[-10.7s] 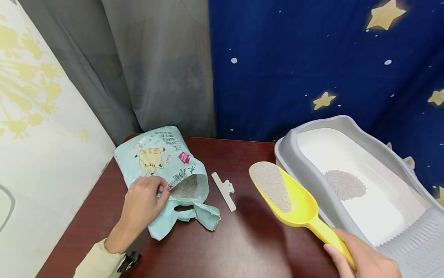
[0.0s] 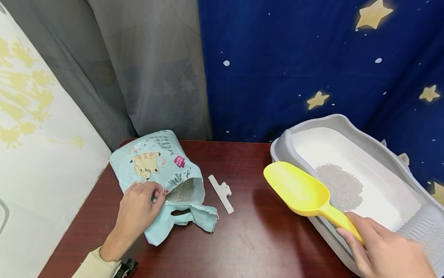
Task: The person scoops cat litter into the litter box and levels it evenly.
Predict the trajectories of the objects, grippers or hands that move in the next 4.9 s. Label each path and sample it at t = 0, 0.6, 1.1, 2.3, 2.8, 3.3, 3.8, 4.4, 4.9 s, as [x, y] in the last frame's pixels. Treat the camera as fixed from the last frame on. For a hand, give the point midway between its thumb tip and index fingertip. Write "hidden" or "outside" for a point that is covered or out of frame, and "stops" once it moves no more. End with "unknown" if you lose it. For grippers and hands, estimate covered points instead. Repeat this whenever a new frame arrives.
yellow plastic scoop: [314, 200] [294, 205] [282, 205] [276, 202] [277, 204] stops
right hand: [338, 225] [315, 231] [299, 227] [290, 225] [291, 232] [293, 236] [292, 232] [281, 226] [244, 202]

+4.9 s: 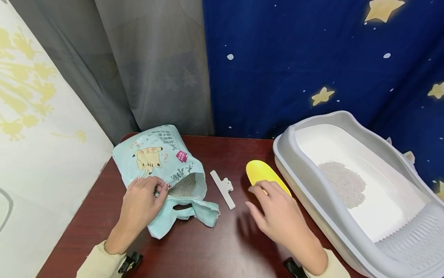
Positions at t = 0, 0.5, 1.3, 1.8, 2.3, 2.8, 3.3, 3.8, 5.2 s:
left hand: [158, 189] [157, 189] [158, 190] [149, 199] [147, 210] [148, 212] [142, 216] [136, 214] [130, 217]
right hand: [246, 198] [211, 175] [196, 165] [200, 160] [201, 158] [202, 159] [204, 161] [207, 164] [202, 174]

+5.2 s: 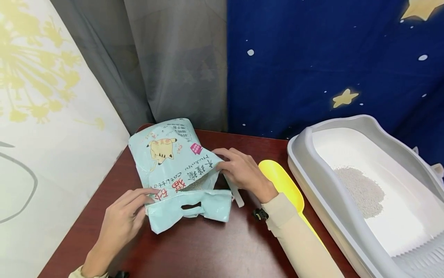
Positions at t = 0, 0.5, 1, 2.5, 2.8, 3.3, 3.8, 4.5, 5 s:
light blue cat litter bag: [175, 166] [174, 165] [174, 164] [168, 163] stops
left hand: [142, 205] [142, 207] [152, 207] [133, 197] [131, 195] [131, 189] [131, 180] [157, 189] [154, 193]
right hand: [214, 169] [213, 171] [212, 170] [213, 179] [213, 175] [212, 168] [211, 165] [208, 171] [207, 173]

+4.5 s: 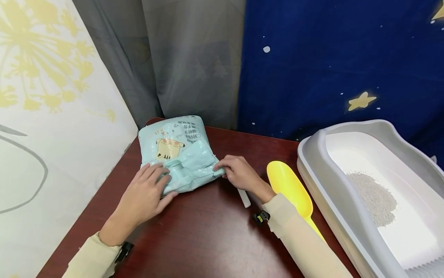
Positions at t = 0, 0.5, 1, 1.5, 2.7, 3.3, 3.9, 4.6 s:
left hand: [165, 184] [162, 188] [158, 189] [158, 190] [173, 184] [189, 182] [178, 188] [174, 187]

